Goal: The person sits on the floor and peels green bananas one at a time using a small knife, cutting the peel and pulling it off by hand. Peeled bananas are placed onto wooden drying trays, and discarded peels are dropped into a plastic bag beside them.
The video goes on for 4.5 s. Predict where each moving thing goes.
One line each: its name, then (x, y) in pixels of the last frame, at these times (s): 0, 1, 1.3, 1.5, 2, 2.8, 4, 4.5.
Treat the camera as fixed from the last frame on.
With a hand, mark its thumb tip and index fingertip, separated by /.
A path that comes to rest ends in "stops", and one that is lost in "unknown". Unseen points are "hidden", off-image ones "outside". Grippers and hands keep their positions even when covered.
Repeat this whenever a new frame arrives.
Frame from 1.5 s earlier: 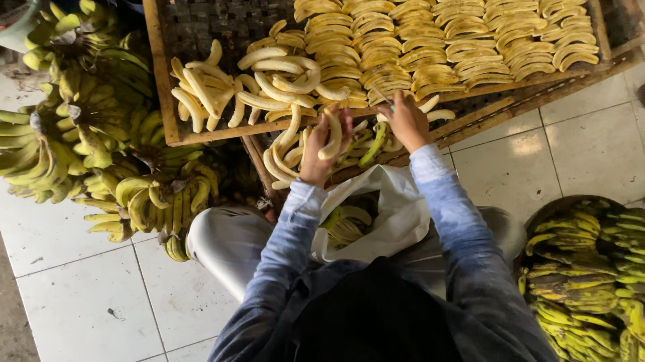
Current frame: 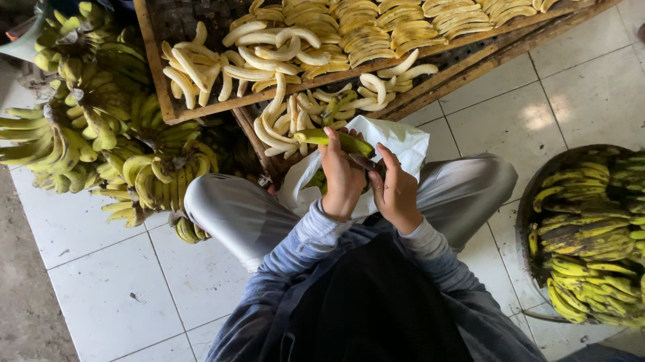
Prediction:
small knife with teal handle: (365, 163) (389, 152) (449, 155) (394, 157) (378, 155) (407, 159) (390, 133) (409, 152)
green-skinned banana: (336, 140) (350, 140) (356, 149) (342, 142) (354, 152) (311, 151) (344, 135) (323, 137)
left hand: (327, 130)/(333, 128) (354, 152)/(366, 130) (354, 164)/(357, 145) (351, 156)/(348, 152) (362, 165)/(352, 149) (312, 167)/(315, 137) (352, 145)/(344, 124) (317, 131)/(308, 104)
right hand: (372, 171)/(383, 145) (400, 161)/(401, 140) (453, 167)/(452, 139) (399, 165)/(395, 146) (364, 148)/(365, 142) (399, 142)/(390, 146) (369, 139)/(368, 142) (386, 153)/(383, 156)

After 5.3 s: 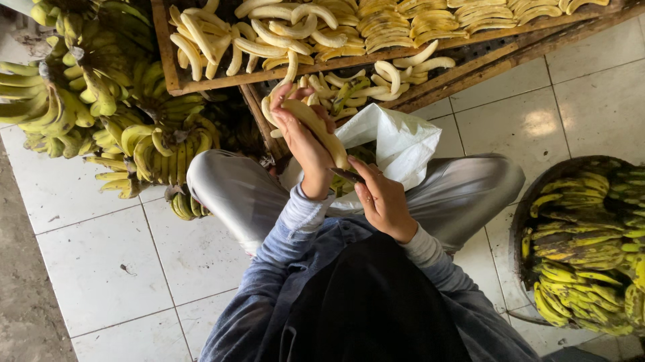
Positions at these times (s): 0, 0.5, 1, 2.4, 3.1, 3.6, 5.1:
small knife with teal handle: (350, 176) hidden hidden (366, 58) (368, 161) (370, 148) (412, 153)
green-skinned banana: (316, 129) (333, 144) (339, 143) hidden hidden hidden hidden
green-skinned banana: hidden hidden hidden (358, 78) (334, 109) (326, 127) (338, 145)
left hand: (273, 109)/(286, 84) (298, 112)/(313, 108) (320, 109)/(330, 111) (315, 55)/(311, 39) (299, 95)/(281, 74) (303, 124)/(264, 119) (342, 134)/(348, 116)
right hand: (357, 184)/(353, 157) (352, 164)/(346, 139) (351, 134)/(341, 112) (354, 76)/(372, 51) (374, 170)/(383, 139) (370, 154)/(382, 128) (413, 167)/(406, 149)

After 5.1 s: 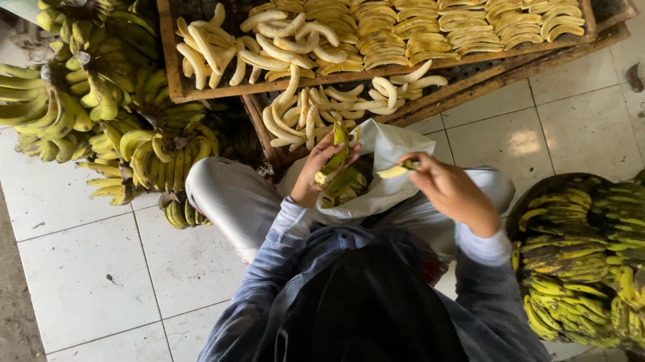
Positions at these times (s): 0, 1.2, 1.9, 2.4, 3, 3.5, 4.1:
small knife with teal handle: (409, 164) (391, 155) (389, 152) (410, 163) (386, 164) (400, 161) (382, 159)
green-skinned banana: (336, 156) (365, 157) (346, 150) (338, 139) (331, 140) (345, 151) (348, 156)
left hand: (340, 146)/(345, 129) (364, 167)/(365, 158) (357, 151)/(351, 137) (335, 144)/(337, 131) (324, 130)/(325, 117) (339, 134)/(346, 116) (336, 139)/(349, 114)
right hand: (410, 178)/(403, 160) (373, 154)/(374, 152) (381, 140)/(375, 147) (421, 144)/(407, 143) (363, 170)/(366, 151) (382, 145)/(386, 142) (359, 157)/(363, 150)

